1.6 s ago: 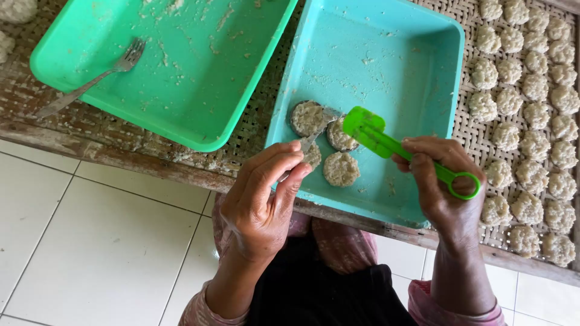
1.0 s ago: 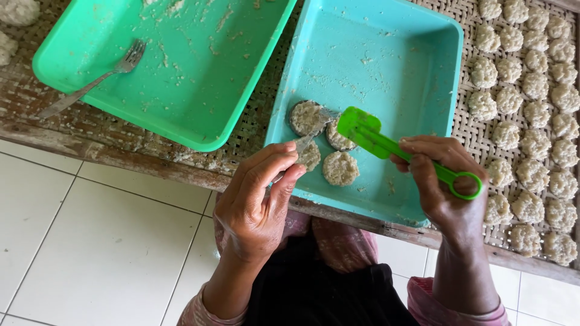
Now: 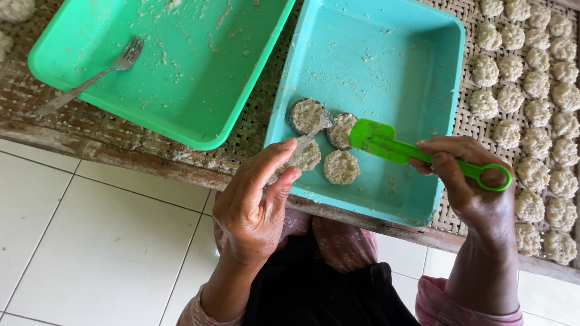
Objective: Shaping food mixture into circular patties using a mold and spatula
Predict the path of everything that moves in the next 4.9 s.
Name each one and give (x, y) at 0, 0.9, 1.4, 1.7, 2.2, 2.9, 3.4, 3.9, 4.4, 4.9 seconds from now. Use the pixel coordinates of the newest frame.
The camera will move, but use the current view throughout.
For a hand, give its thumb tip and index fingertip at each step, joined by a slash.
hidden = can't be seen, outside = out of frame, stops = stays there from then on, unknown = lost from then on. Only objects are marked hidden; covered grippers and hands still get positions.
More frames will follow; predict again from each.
metal fork: (302, 145) (250, 137) (237, 128) stops
green plastic spatula: (426, 156) (479, 142) (382, 85) (373, 82) (373, 80) (372, 74) (371, 70) (373, 65) (405, 51) (429, 67)
metal ring mold: (307, 117) (307, 117) (307, 117) (302, 120) (302, 117) (299, 110) (300, 109) (287, 95) (306, 71) (307, 74)
left hand: (297, 169)/(284, 148) (240, 168)/(224, 158) (232, 162)/(225, 152) (231, 162)/(224, 152) (232, 163)/(225, 152) (238, 163)/(218, 154) (240, 163)/(220, 154) (238, 163)/(218, 155) (235, 163)/(215, 156) (234, 161)/(215, 154)
right hand: (435, 159)/(428, 151) (435, 110)/(418, 101) (319, 133)/(306, 97) (312, 136)/(316, 108) (314, 128)/(314, 102) (317, 125)/(321, 96) (320, 131)/(319, 96) (314, 106)/(320, 99) (340, 85)/(332, 84) (363, 77)/(339, 77)

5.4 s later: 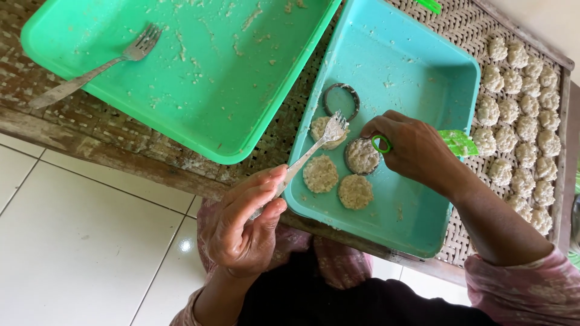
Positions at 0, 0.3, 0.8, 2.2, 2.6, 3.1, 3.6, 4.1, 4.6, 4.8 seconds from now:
metal fork: (300, 164) (302, 164) (306, 168) (306, 166) (271, 161) (201, 125) (180, 100) (177, 96) stops
green plastic spatula: (446, 142) (446, 144) (450, 144) (483, 135) (472, 120) (474, 90) outside (288, 9) outside outside
metal ring mold: (362, 157) (362, 157) (362, 158) (387, 137) (378, 121) stops
left hand: (286, 197)/(271, 187) (287, 199)/(274, 186) (294, 204)/(280, 188) (292, 200)/(278, 187) (259, 195)/(237, 183) (194, 161)/(169, 147) (186, 123)/(157, 100) (186, 115)/(157, 93) (190, 115)/(158, 94) (193, 115)/(162, 94)
right hand: (385, 146)/(367, 135) (384, 145)/(364, 135) (377, 140)/(365, 135) (392, 118)/(388, 114) (399, 109)/(392, 99) (483, 31)/(473, 48) (324, 2)/outside (312, 30)/(305, 1) outside outside

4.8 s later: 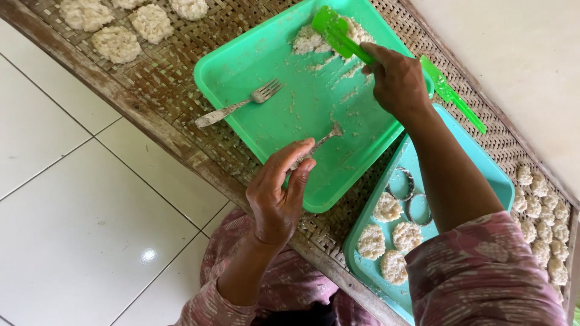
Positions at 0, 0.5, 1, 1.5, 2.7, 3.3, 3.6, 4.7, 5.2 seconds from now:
metal fork: (314, 147) (316, 146) (331, 153) (451, 227) (471, 233) (424, 186) (354, 153) (329, 133) (330, 138)
green plastic spatula: (359, 52) (328, 67) (486, 153) (481, 224) (502, 239) (531, 203) (457, 82) (409, 27) (393, 46)
lump of pale food mixture: hidden (281, 55) (414, 110) (405, 184) (419, 197) stops
left hand: (312, 163)/(305, 143) (314, 164)/(308, 145) (314, 166)/(308, 144) (433, 236)/(448, 217) (455, 240)/(474, 227) (396, 203)/(401, 182) (333, 171)/(333, 154) (321, 158)/(316, 139) (321, 162)/(317, 144)
right hand: (374, 61)/(363, 42) (350, 76)/(333, 61) (517, 179)/(492, 151) (509, 244)/(494, 225) (533, 261)/(517, 240) (557, 230)/(546, 208) (475, 96)/(469, 72) (463, 31)/(428, 12) (418, 62)/(401, 43)

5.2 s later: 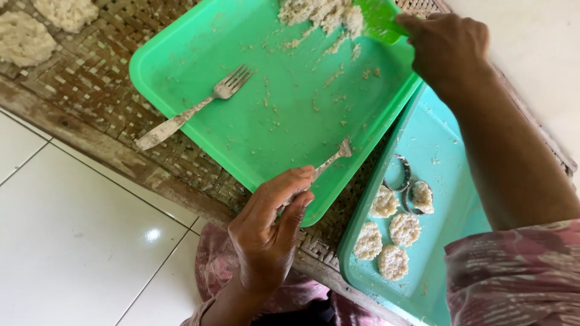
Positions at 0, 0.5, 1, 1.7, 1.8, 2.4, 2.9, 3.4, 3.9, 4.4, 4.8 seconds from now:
metal fork: (320, 169) (323, 175) (357, 188) (485, 230) (481, 230) (494, 238) (482, 232) (499, 241) (470, 223) (468, 224) (479, 228)
green plastic spatula: (391, 24) (380, 57) (525, 155) (476, 186) (478, 188) (489, 197) (504, 202) (499, 198) (509, 198) (483, 204) (488, 202)
lump of pale food mixture: (353, 21) (327, 40) (459, 115) (427, 170) (428, 171) (428, 174) (451, 187) (469, 199) (448, 188) (441, 186) (441, 186)
left hand: (312, 198)/(305, 181) (312, 194)/(308, 176) (328, 211)/(320, 182) (463, 240)/(480, 223) (466, 236)/(482, 220) (477, 244)/(488, 230) (467, 235)/(480, 224) (482, 245)/(497, 235) (448, 229)/(467, 219) (448, 228)/(468, 218) (463, 230)/(481, 219)
right hand: (422, 41)/(400, 19) (399, 65)/(382, 46) (542, 173)/(524, 142) (508, 200)/(498, 178) (508, 202)/(499, 179) (512, 209)/(504, 201) (526, 220)/(517, 206) (514, 214)/(507, 198) (532, 220)/(520, 199) (501, 217)/(495, 194) (506, 218)/(500, 198)

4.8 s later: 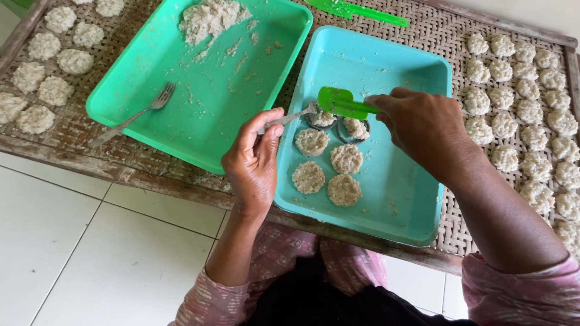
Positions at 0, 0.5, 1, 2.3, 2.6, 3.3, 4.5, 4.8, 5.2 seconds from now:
metal fork: (285, 120) (286, 117) (294, 117) (268, 112) (258, 113) (260, 116) (275, 118) stops
green plastic spatula: (363, 108) (375, 118) (371, 106) (358, 113) (360, 102) (360, 97) (363, 112) (359, 113) (357, 104)
left hand: (277, 127)/(276, 112) (280, 127)/(274, 109) (289, 125)/(284, 108) (256, 122)/(247, 108) (247, 125)/(235, 110) (248, 129)/(239, 114) (264, 129)/(256, 113) stops
right hand: (383, 113)/(374, 100) (397, 117)/(387, 104) (388, 108)/(379, 96) (373, 117)/(364, 105) (380, 106)/(369, 95) (386, 96)/(367, 90) (384, 110)/(369, 105) (379, 112)/(365, 106) (377, 105)/(366, 97)

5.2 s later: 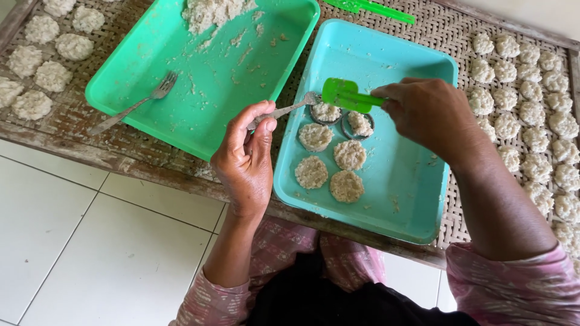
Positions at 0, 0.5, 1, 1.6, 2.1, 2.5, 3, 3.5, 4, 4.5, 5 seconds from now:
metal fork: (283, 110) (286, 113) (292, 114) (329, 119) (332, 124) (334, 113) (344, 119) (333, 125) (332, 122) (326, 118) (322, 120)
green plastic spatula: (367, 100) (373, 112) (380, 98) (409, 125) (414, 131) (413, 121) (410, 122) (408, 136) (402, 137) (402, 129) (395, 118)
left hand: (269, 122)/(263, 106) (274, 123)/(266, 106) (286, 123)/(279, 105) (322, 129)/(319, 110) (324, 133)/(323, 115) (326, 122)/(323, 101) (335, 126)/(334, 106) (322, 131)/(321, 114) (323, 129)/(321, 111) (316, 124)/(313, 105) (312, 126)/(308, 108)
right hand: (388, 101)/(376, 92) (393, 110)/(381, 102) (397, 99)/(389, 90) (429, 126)/(420, 121) (438, 131)/(426, 123) (434, 121)/(425, 112) (427, 124)/(419, 114) (427, 140)/(415, 127) (422, 138)/(408, 124) (421, 133)/(409, 123) (416, 121)/(406, 109)

